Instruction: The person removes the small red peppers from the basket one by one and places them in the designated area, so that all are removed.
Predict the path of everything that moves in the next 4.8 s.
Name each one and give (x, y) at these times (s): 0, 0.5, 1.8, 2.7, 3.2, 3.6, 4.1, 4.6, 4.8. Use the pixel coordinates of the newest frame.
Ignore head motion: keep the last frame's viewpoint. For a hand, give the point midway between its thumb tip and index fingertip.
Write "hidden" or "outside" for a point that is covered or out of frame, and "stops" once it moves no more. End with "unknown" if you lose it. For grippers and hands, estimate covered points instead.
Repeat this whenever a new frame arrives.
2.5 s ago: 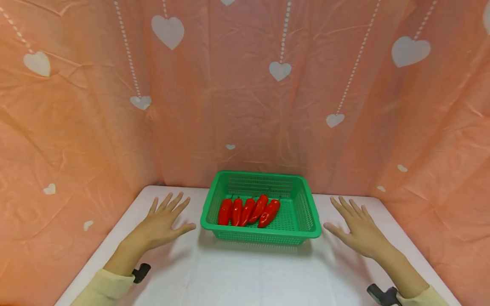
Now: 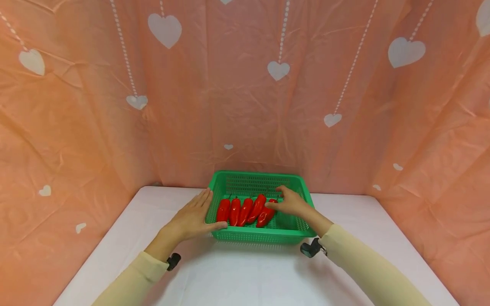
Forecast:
small red pepper: (267, 214) (267, 214) (267, 214) (270, 210) (270, 206) (273, 201) (290, 194) (311, 192) (318, 195)
right hand: (268, 198) (266, 204) (266, 209) (265, 202) (265, 197) (269, 192) (286, 183) (307, 182) (314, 184)

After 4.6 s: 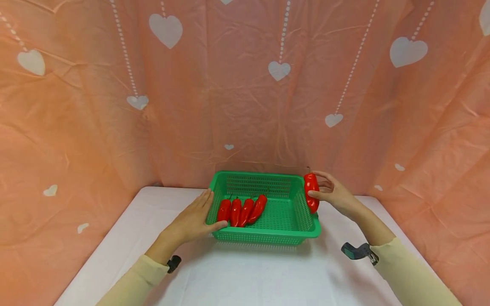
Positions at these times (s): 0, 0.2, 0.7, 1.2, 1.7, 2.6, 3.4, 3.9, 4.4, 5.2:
small red pepper: (312, 193) (319, 196) (329, 205) (331, 215) (329, 224) stops
right hand: (308, 183) (314, 185) (323, 195) (324, 205) (322, 214) (319, 214) (325, 210) (322, 199) (309, 191) (284, 189)

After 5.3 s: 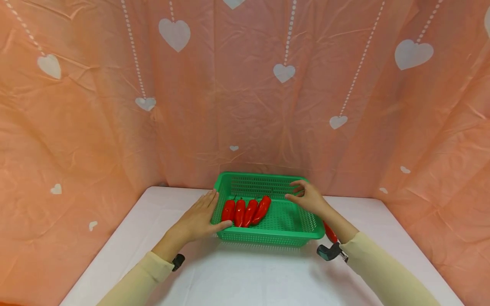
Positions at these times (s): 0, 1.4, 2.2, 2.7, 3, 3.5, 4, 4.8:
right hand: (285, 191) (267, 197) (265, 197) (264, 200) (264, 202) (262, 205) stops

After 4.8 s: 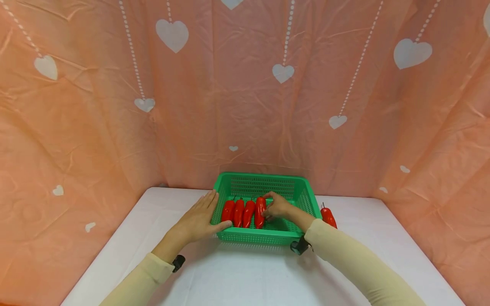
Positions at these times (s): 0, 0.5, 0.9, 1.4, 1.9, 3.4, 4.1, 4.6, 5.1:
small red pepper: (260, 212) (260, 209) (263, 205) (271, 197) (292, 190) (344, 207) (343, 221) stops
right hand: (259, 207) (261, 203) (264, 199) (272, 190) (294, 183) (347, 201) (345, 215) (343, 219) (341, 219)

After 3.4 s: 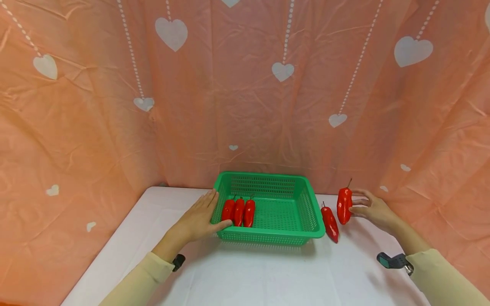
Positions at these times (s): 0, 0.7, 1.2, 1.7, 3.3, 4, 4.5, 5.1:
small red pepper: (345, 206) (344, 220) (342, 222) (341, 222) (339, 216) stops
right hand: (347, 200) (346, 214) (343, 218) (341, 218) (327, 189) (305, 182) (286, 181) (273, 182)

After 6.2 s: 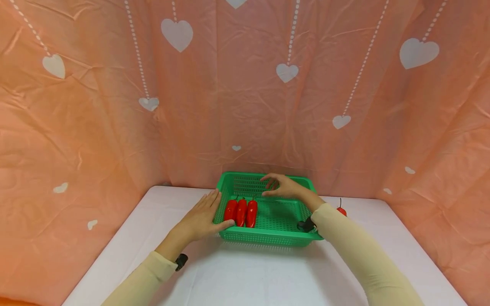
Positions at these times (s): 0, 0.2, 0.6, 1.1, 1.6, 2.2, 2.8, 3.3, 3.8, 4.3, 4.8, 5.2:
small red pepper: (251, 213) (251, 213) (251, 213) (251, 213) (252, 214) (252, 214) (254, 212) (254, 211) (255, 209) (258, 200) (262, 195) (270, 191)
right hand: (259, 188) (256, 191) (253, 199) (250, 205) (248, 209) (248, 210) (249, 205) (249, 205) (249, 202) (252, 193) (256, 185) (265, 181)

